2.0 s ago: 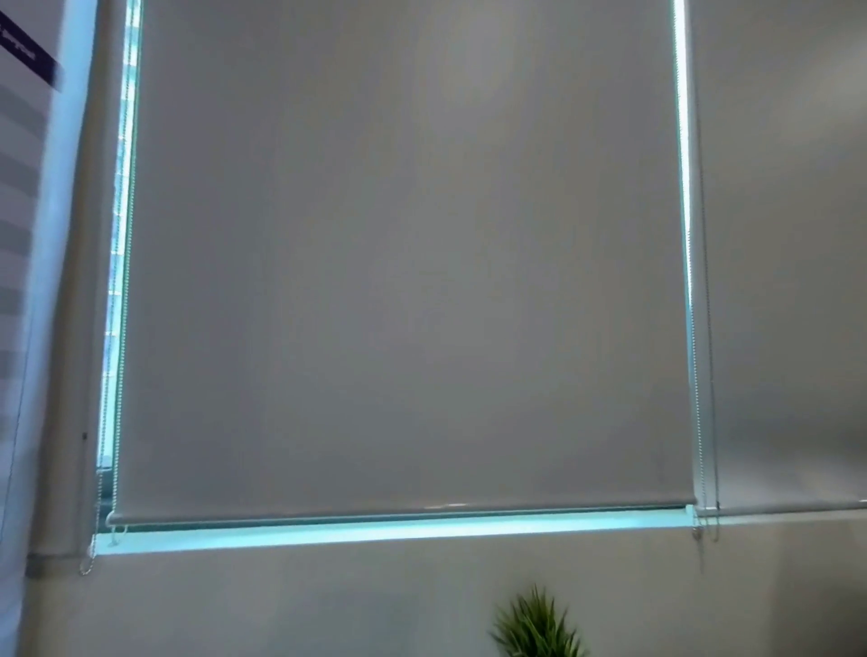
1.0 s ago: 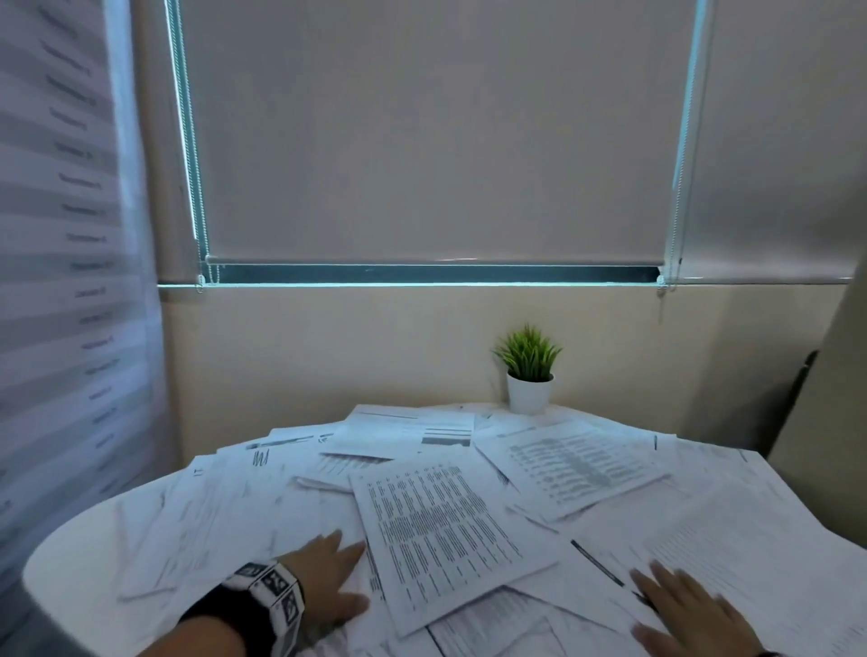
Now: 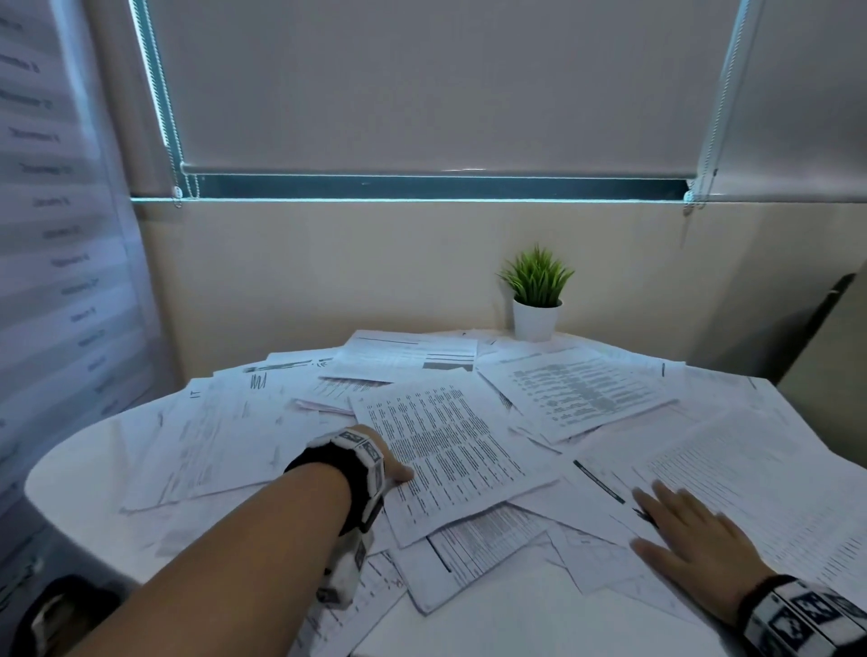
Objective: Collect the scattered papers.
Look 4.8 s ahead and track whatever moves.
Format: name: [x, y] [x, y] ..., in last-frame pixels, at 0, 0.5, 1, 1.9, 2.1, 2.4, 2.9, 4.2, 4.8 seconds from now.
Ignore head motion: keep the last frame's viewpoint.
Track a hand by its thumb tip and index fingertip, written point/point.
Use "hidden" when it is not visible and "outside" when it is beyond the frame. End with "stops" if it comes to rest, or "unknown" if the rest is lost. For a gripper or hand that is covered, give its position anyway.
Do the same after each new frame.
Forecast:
stack of printed papers: [447, 447] [424, 452] [409, 480] [420, 485] [419, 490] [417, 490] [408, 523] [424, 497] [417, 483]
sheet with dense text table: [576, 389] [576, 389] [576, 389] [563, 388] [564, 391] [558, 398] [429, 419] [429, 490] [422, 476]
second sheet with dense text table: hidden hidden hidden hidden hidden hidden [581, 395] [581, 395] [533, 388]
left hand: [414, 466]/[370, 466] [373, 461]/[377, 451] [353, 498]/[364, 469] [369, 491]/[365, 457] [361, 501]/[352, 449] [357, 500]/[344, 423] [326, 425]/[372, 481] [362, 507]/[373, 468] [343, 502]/[368, 445]
right hand: [645, 540]/[631, 483] [646, 538]/[632, 480] [601, 506]/[603, 454] [544, 435]/[545, 442] [484, 441]/[532, 435] [521, 442]/[536, 452] [485, 468]/[459, 475] [520, 455]/[508, 426] [552, 385]/[537, 356]

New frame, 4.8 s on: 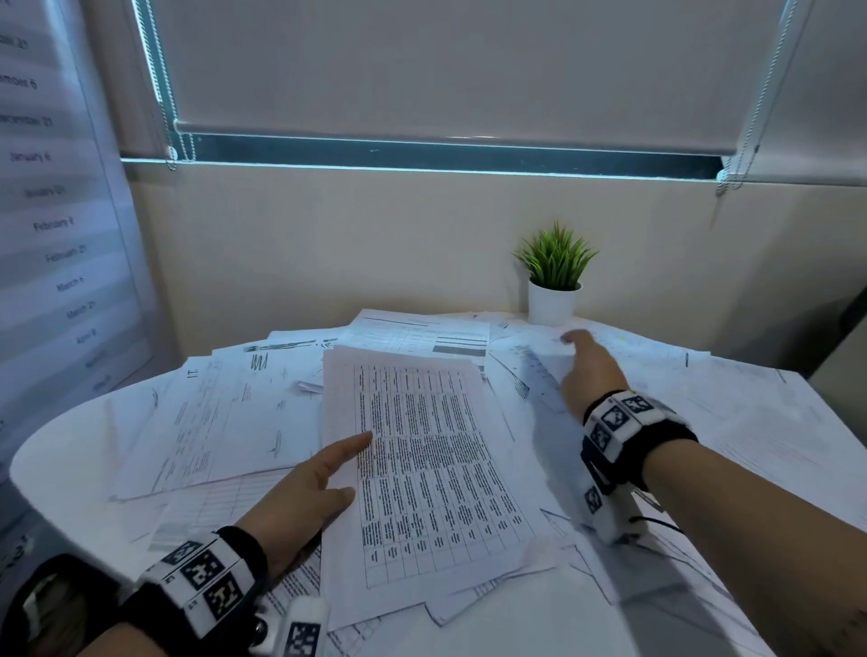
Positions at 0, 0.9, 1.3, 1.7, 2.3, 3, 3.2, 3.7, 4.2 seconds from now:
stack of printed papers: [424, 471] [411, 436] [439, 406] [446, 410] [431, 413] stops
second sheet with dense text table: [558, 379] [429, 424] [449, 409] [452, 408] [442, 413] stops
sheet with ruled numbered list: [814, 487] [814, 487] [814, 487] [814, 487] [814, 487] [814, 487] [814, 487] outside outside
left hand: [349, 495]/[376, 436] [379, 452]/[371, 351] [372, 418]/[370, 377] [402, 491]/[407, 464] [386, 496]/[400, 470] stops
right hand: [577, 377]/[561, 344] [376, 540]/[384, 459] [519, 444]/[521, 417] [527, 418]/[520, 405] [657, 507]/[677, 488] [613, 462]/[603, 430] [609, 471]/[603, 454] [622, 442]/[643, 463] [635, 470]/[597, 429]

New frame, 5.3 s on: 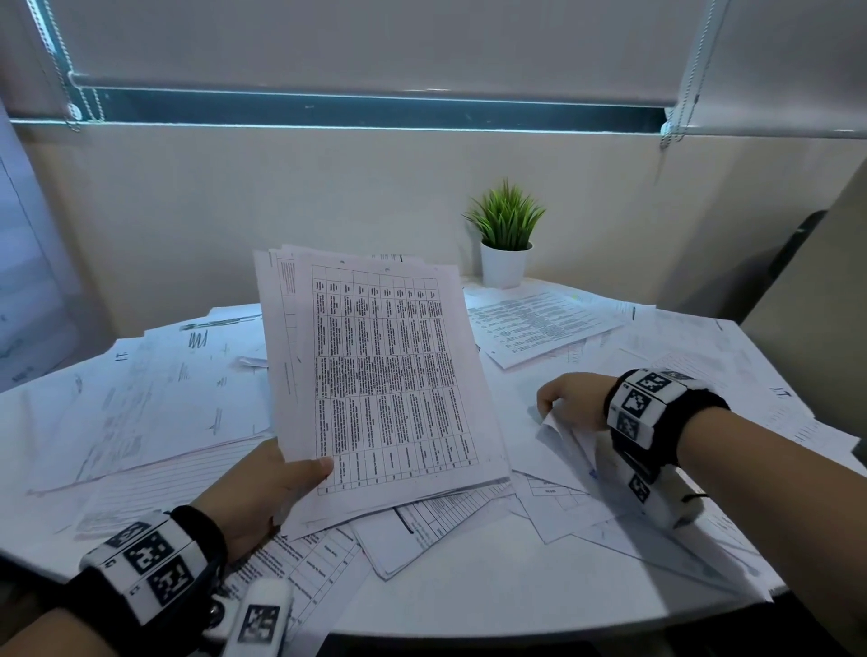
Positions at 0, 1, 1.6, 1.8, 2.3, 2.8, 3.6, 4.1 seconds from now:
stack of printed papers: [379, 379] [392, 402] [391, 399] [388, 398] [378, 423] [381, 422] [390, 411] [373, 397]
sheet with ruled numbered list: [745, 420] [397, 400] [394, 381] [402, 369] [388, 408] [386, 400] [384, 391] hidden
sheet with fine-print list: hidden [686, 387] [686, 387] [686, 387] [686, 387] [680, 367] [611, 345] [333, 347]
left hand: [328, 465]/[340, 435] [328, 469]/[340, 437] [300, 391]/[330, 399] [287, 387]/[328, 401] [345, 458]/[345, 422] [338, 472]/[348, 417] [346, 447]/[344, 411] [318, 416]/[340, 402]
right hand: [564, 403]/[547, 415] [299, 548]/[275, 533] [489, 395]/[485, 363] [485, 399]/[483, 353] [545, 388]/[554, 363] [556, 402]/[563, 394] [636, 323]/[637, 343] [354, 431]/[342, 425]

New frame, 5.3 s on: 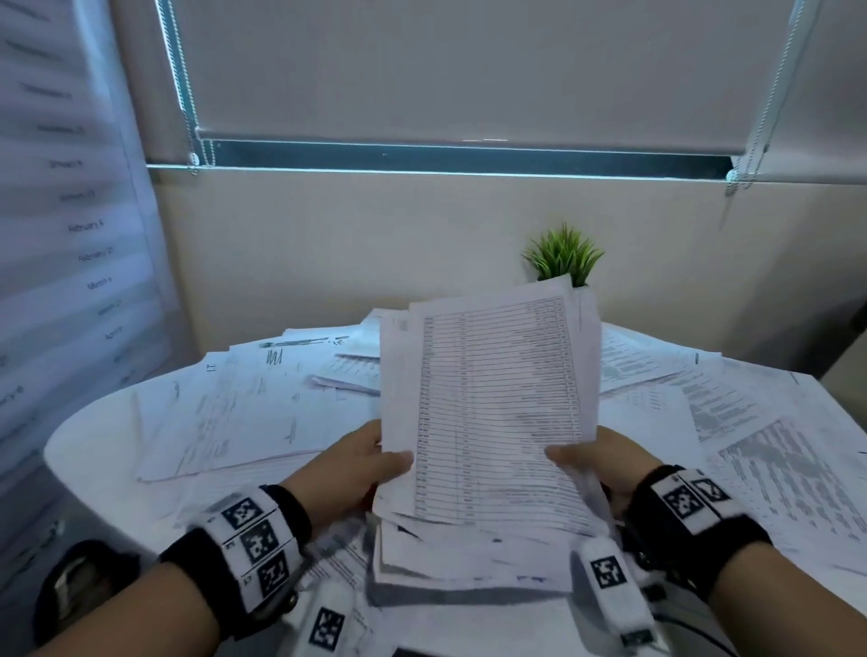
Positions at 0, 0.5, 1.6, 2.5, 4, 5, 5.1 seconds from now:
stack of printed papers: [488, 427] [558, 412] [565, 412] [568, 413] [559, 427] [566, 430] [580, 442]
sheet with fine-print list: [494, 409] [563, 394] [564, 388] [573, 389] hidden hidden hidden
form with dark bars: [363, 336] [363, 336] [418, 363] [412, 315] [564, 417] [571, 426] [589, 427]
third sheet with dense text table: hidden [421, 379] [421, 379] [421, 379] [443, 381] [459, 342] [507, 354]
left hand: [412, 456]/[425, 432] [382, 389]/[377, 371] [381, 401]/[396, 375] [383, 349]/[376, 361] [434, 397]/[435, 379] [486, 370]/[483, 377] [542, 398]/[535, 400]
right hand: [531, 453]/[534, 437] [599, 450]/[602, 443] [600, 451]/[596, 445] [599, 450]/[600, 446] [606, 450]/[607, 427] stops

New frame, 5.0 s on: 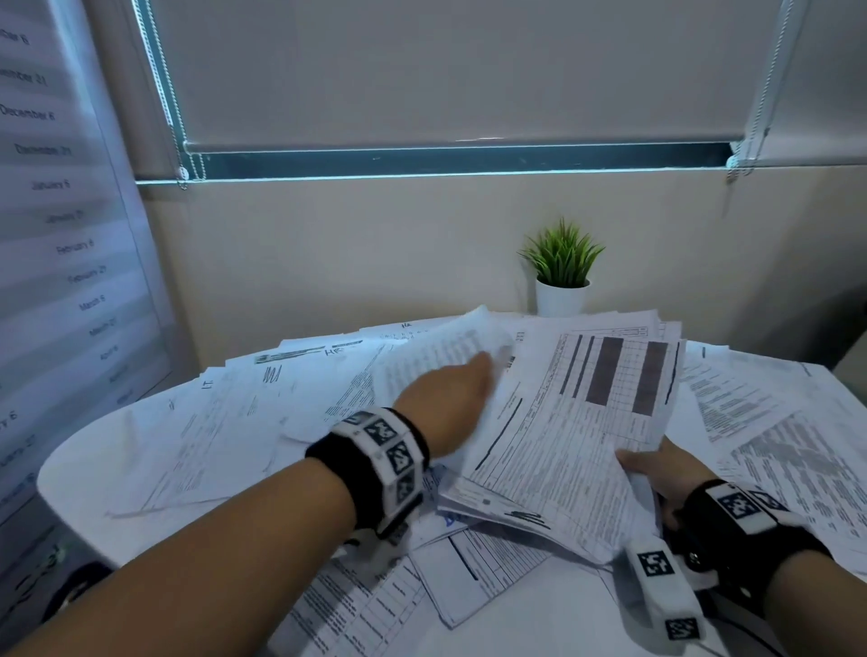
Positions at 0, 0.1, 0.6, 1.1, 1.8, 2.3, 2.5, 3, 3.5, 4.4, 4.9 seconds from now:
stack of printed papers: [572, 433] [587, 445] [575, 428] [571, 418] [571, 422] [571, 423] [569, 424] [568, 424] [567, 423] [584, 476] [560, 415]
form with dark bars: [576, 431] [594, 432] [663, 379] hidden hidden hidden hidden hidden hidden hidden hidden
third sheet with dense text table: [440, 359] [494, 370] [566, 405] [565, 404] [564, 409] [563, 411] [562, 413] [563, 413] [560, 409] [540, 490] hidden
table sheet with blue handwriting: [345, 400] [345, 400] [345, 400] [345, 400] [406, 387] [405, 383] [410, 384] [428, 380] [406, 402] [546, 360] [558, 393]
left hand: [484, 377]/[482, 385] [543, 405]/[536, 406] [513, 400]/[496, 352] [502, 404]/[499, 391] [439, 460]/[399, 433] [435, 459]/[407, 425] [446, 481]/[418, 421] [420, 389]/[398, 426] [360, 429]/[319, 399] [462, 369]/[461, 386] [480, 409]/[481, 386]
right hand: [606, 449]/[613, 427] [608, 450]/[613, 429] [622, 438]/[619, 426] [604, 443]/[611, 457] [601, 449]/[611, 458] [604, 449]/[609, 451] [617, 454]/[615, 452] [608, 443]/[615, 450] [614, 456]/[610, 447] [607, 451]/[616, 453] [596, 426]/[588, 427]

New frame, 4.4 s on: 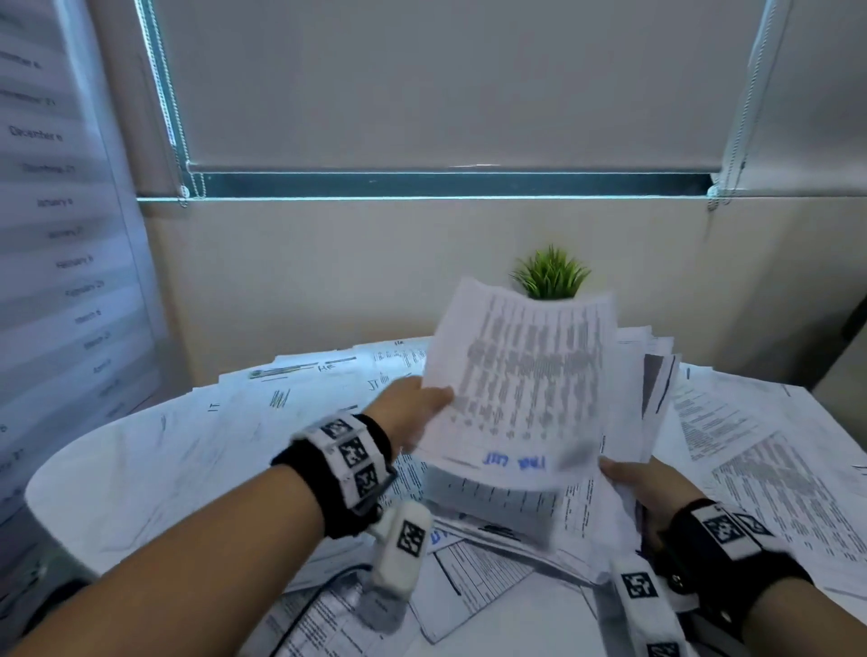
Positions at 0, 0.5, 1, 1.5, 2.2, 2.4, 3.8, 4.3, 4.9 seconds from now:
stack of printed papers: [569, 494] [545, 434] [542, 442] [543, 443] [545, 441] [543, 443] [543, 467] [541, 445] [542, 448]
table sheet with blue handwriting: [522, 383] [538, 414] [536, 429] [539, 430] [538, 429] [535, 431] [541, 460] hidden hidden
faint form with black scribble: [237, 447] [237, 447] [281, 452] [317, 472] [353, 489] [339, 485] [490, 344] [527, 435] [525, 442]
lined form with black marks: hidden hidden [253, 576] [253, 576] [253, 576] [253, 576] [253, 576] [253, 576] [277, 506]
left hand: [450, 388]/[449, 404] [467, 428]/[468, 405] [287, 449]/[245, 443] [288, 464]/[245, 424] [323, 486]/[296, 480] [274, 456]/[267, 461] [420, 358]/[417, 330] [458, 463]/[478, 394] [277, 478]/[213, 431]
right hand: [591, 470]/[600, 472] [578, 445]/[573, 446] [587, 475]/[587, 460] [587, 476]/[585, 460] [582, 473]/[585, 459] [575, 469]/[580, 454] [575, 467]/[578, 453] [605, 418]/[584, 428] [588, 478]/[578, 450]

